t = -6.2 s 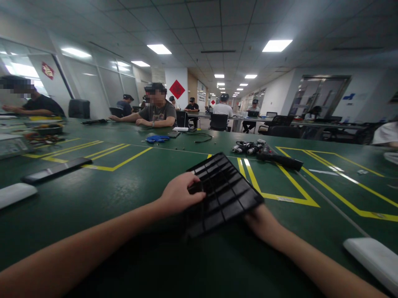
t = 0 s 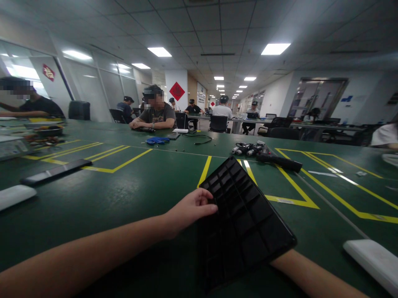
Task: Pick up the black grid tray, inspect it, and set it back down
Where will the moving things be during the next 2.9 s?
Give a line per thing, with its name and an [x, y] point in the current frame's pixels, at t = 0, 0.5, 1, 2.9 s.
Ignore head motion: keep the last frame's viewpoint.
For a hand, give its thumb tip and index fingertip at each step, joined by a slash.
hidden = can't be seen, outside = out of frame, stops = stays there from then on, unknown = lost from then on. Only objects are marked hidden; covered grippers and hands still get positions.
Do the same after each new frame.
black grid tray: [241, 220] [204, 175] hidden [132, 168]
black plastic stand post: hidden [248, 192] [270, 189] [270, 190]
left hand: [215, 209]/[212, 201] [191, 179]/[185, 175] unknown

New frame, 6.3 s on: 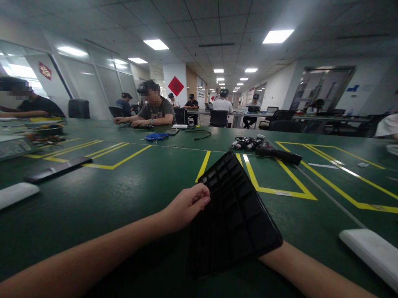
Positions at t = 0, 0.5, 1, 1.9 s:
black grid tray: [231, 215] [232, 214] [208, 177] [132, 164]
black plastic stand post: hidden hidden [238, 195] [266, 186]
left hand: [209, 200]/[208, 203] [203, 188]/[200, 190] [194, 179]/[189, 173] [182, 175]/[183, 177]

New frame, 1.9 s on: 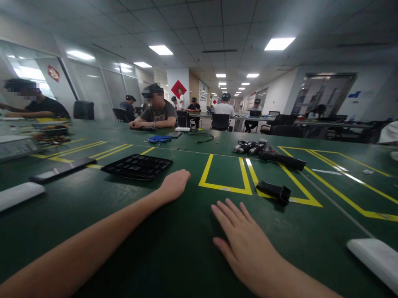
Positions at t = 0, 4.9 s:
black grid tray: [138, 166] [238, 213]
left hand: [186, 178]/[188, 180] [215, 203]/[216, 203]

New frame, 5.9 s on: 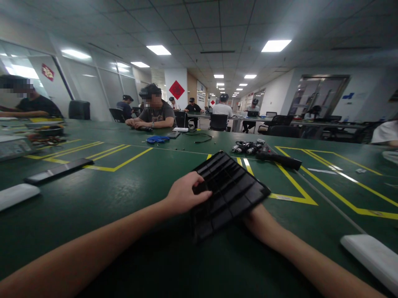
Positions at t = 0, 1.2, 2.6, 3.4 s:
black grid tray: [225, 194] [153, 168] [153, 168] [148, 170]
black plastic stand post: hidden [269, 190] [261, 187] [260, 187]
left hand: [208, 191]/[201, 185] [205, 204]/[209, 184] [185, 182]/[184, 186] [143, 172]/[138, 176]
right hand: [237, 200]/[231, 189] [214, 243]/[206, 219] [258, 192]/[259, 183] [259, 191]/[259, 183]

